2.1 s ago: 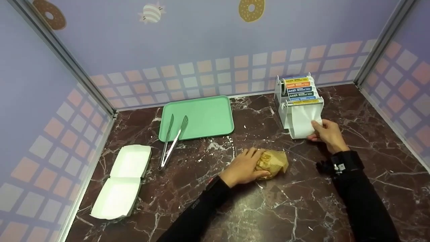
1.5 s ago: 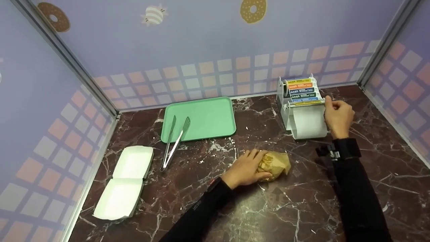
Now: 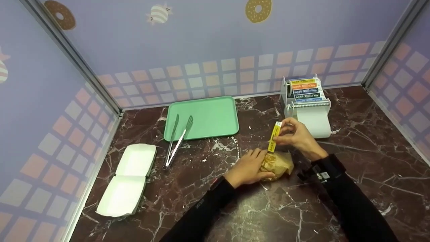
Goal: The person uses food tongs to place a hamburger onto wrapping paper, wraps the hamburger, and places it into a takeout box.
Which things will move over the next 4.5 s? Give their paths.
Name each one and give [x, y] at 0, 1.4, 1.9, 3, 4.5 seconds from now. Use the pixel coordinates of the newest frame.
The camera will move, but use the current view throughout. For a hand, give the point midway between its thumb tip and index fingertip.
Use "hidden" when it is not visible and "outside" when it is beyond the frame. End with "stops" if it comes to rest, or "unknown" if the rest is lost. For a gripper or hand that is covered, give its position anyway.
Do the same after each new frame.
yellow sticker label: [274, 136] [275, 145] [277, 151] [278, 161] [275, 158]
left hand: [269, 160] [270, 163] [279, 170] [278, 171] [275, 170]
right hand: [274, 131] [273, 144] [272, 144] [270, 153] [266, 155]

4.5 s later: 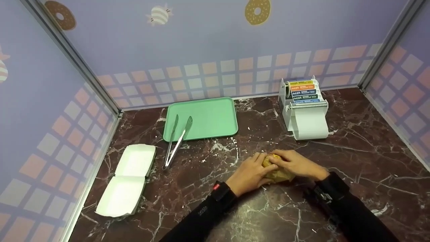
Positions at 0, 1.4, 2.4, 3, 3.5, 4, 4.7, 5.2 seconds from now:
hamburger wrapped in brown paper: [277, 168] [273, 161] [270, 162] [267, 164] [264, 163] [260, 163] [255, 164] [255, 165]
yellow sticker label: [274, 159] [270, 150] [265, 154] [263, 156] [261, 156] [258, 155] stops
left hand: [274, 170] [271, 159] [263, 157] [261, 160] [260, 161] [255, 159] [245, 158] [124, 165]
right hand: [265, 156] [271, 142] [267, 158] [266, 159] [264, 160] [259, 160] [254, 162] [254, 162]

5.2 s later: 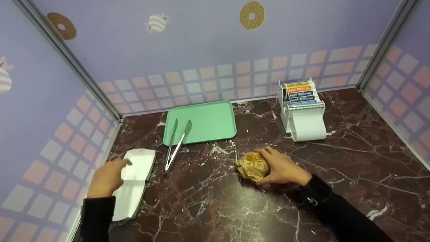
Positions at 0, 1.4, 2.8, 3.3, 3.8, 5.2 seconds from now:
hamburger wrapped in brown paper: [253, 167] [261, 167] [274, 158] [274, 158] [274, 158] [282, 157]
green and white clamshell takeout box: [131, 183] [193, 160] [231, 175] [233, 174] [233, 173] [248, 169]
yellow sticker label: [253, 158] [261, 159] [275, 150] [275, 150] [275, 150] [285, 149]
left hand: [124, 169] [189, 152] [227, 168] [231, 166] [233, 166] [244, 161]
right hand: [253, 165] [262, 165] [275, 156] [275, 156] [276, 156] [285, 156]

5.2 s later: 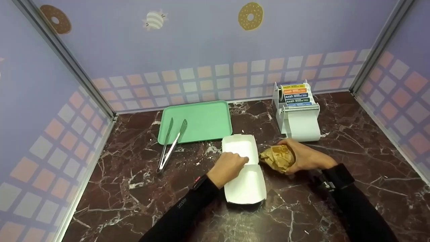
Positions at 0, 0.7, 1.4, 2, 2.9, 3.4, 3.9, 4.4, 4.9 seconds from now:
hamburger wrapped in brown paper: [277, 158] [277, 158] [278, 157] [268, 157] [240, 183] [241, 184] [243, 184] [242, 185] [246, 183]
yellow sticker label: [280, 150] [280, 150] [281, 149] [270, 147] [239, 175] [241, 176] [242, 176] stops
left hand: [240, 161] [238, 162] [234, 159] [241, 160] [234, 177] [230, 175] [230, 175] [238, 179] [238, 183]
right hand: [280, 156] [280, 156] [281, 155] [269, 155] [240, 179] [241, 179] [242, 178] [244, 176] [254, 176]

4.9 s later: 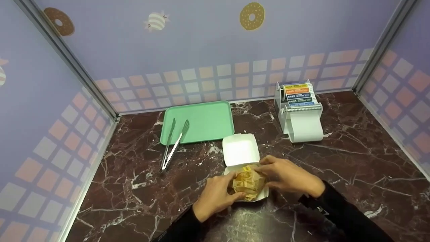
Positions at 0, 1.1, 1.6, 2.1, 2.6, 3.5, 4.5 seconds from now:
green and white clamshell takeout box: [244, 167] [245, 167] [245, 167] [243, 166] [241, 166] [245, 178] [245, 178]
left hand: [240, 184] [240, 181] [236, 181] [234, 180] [225, 167] [229, 168] [231, 180]
right hand: [256, 176] [259, 182] [261, 178] [262, 172] [259, 167] [258, 166] [256, 178]

